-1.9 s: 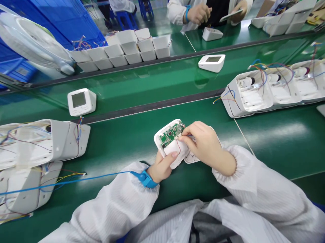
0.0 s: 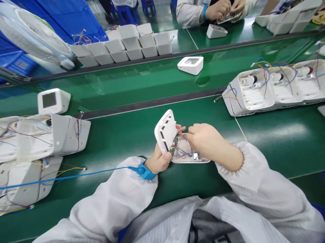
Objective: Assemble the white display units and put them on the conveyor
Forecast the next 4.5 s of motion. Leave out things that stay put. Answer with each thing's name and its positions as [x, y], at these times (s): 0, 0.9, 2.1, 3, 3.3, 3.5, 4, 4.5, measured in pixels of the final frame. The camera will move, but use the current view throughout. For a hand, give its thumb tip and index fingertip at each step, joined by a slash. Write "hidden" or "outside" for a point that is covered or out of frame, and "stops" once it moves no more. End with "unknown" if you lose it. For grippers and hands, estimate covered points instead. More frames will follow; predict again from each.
white display panel with circuit board: [166, 132] [167, 133] [168, 133] [174, 135] [182, 137] [187, 141] [194, 146] [192, 144]
left hand: [169, 155]/[176, 126] [172, 154]/[177, 126] [173, 152]/[178, 128] [181, 157]/[175, 123] [191, 160]/[175, 122] [191, 162]/[189, 128] [194, 172]/[197, 134] [193, 159]/[191, 131]
right hand: [189, 140]/[189, 142] [181, 136]/[180, 137] [180, 161]/[181, 153] [184, 143]/[184, 146] [188, 137]/[187, 140] [190, 137]/[186, 139] [185, 124]/[182, 125] [188, 119]/[186, 115]

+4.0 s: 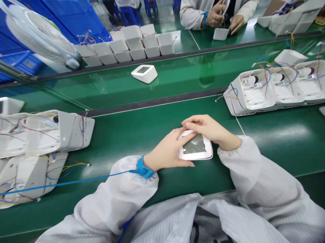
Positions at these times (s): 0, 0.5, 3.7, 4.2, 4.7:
white display panel with circuit board: [196, 144] [187, 142] [133, 170] [144, 152] [180, 112]
white base housing with wires: [197, 153] [192, 149] [146, 151] [151, 140] [184, 117]
left hand: [195, 169]/[198, 133] [194, 157]/[193, 129] [184, 146]/[173, 123] [182, 141]/[168, 118] [181, 136]/[169, 113]
right hand: [187, 123]/[184, 123] [190, 117]/[188, 113] unknown

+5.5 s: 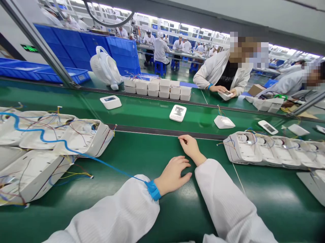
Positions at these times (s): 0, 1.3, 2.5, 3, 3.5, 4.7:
white base housing with wires: [224, 122] [224, 122] [224, 122] [224, 122] [192, 118] [186, 161]
left hand: [191, 175]/[192, 167] [194, 176]/[194, 169] [192, 181]/[194, 174] [202, 193]/[207, 188] [202, 191]/[204, 192] [178, 154]/[180, 152]
right hand: [181, 139]/[177, 139] [179, 142]/[177, 144] [176, 139]/[173, 142] [176, 138]/[172, 136] [184, 124]/[187, 117] [189, 140]/[186, 141]

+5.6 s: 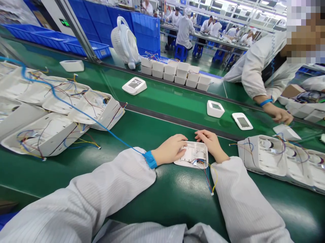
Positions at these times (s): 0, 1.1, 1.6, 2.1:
white base housing with wires: [192, 155] [192, 155] [198, 166] [198, 166]
white display panel with circuit board: [242, 122] [232, 117] [222, 120] [223, 121]
left hand: [186, 150]/[187, 149] [187, 151]/[193, 150] [193, 158]/[199, 150] [188, 151]/[192, 149]
right hand: [197, 133]/[195, 135] [220, 124]/[222, 123] [209, 124]/[213, 117] [230, 122]/[227, 121]

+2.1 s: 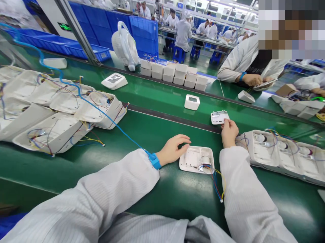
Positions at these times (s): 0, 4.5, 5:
white display panel with circuit board: [220, 117] [186, 152] [188, 153]
left hand: [188, 146]/[191, 144] [200, 163]/[204, 153] [200, 159]/[201, 154]

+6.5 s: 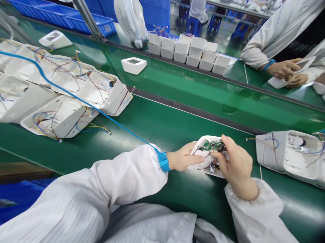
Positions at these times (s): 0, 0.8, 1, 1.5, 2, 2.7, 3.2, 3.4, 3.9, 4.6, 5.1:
white display panel with circuit board: [209, 151] [209, 149] [208, 149] [217, 147] [210, 140] [205, 147] [205, 147] [206, 146] stops
left hand: [210, 160]/[214, 154] [211, 160]/[217, 152] [210, 160]/[218, 150] [200, 143]/[211, 138] [211, 163]/[209, 126] [204, 174]/[211, 135] [203, 173]/[213, 137] [203, 171]/[213, 136] [204, 172]/[212, 142] stops
right hand: [214, 151]/[223, 136] [212, 149]/[219, 133] [212, 149]/[220, 134] [216, 151]/[223, 145] [223, 149]/[229, 136] [209, 156]/[207, 157] [205, 153]/[204, 154] [208, 152]/[204, 154] [207, 153]/[204, 155] [204, 152]/[204, 152] [214, 167]/[210, 169]

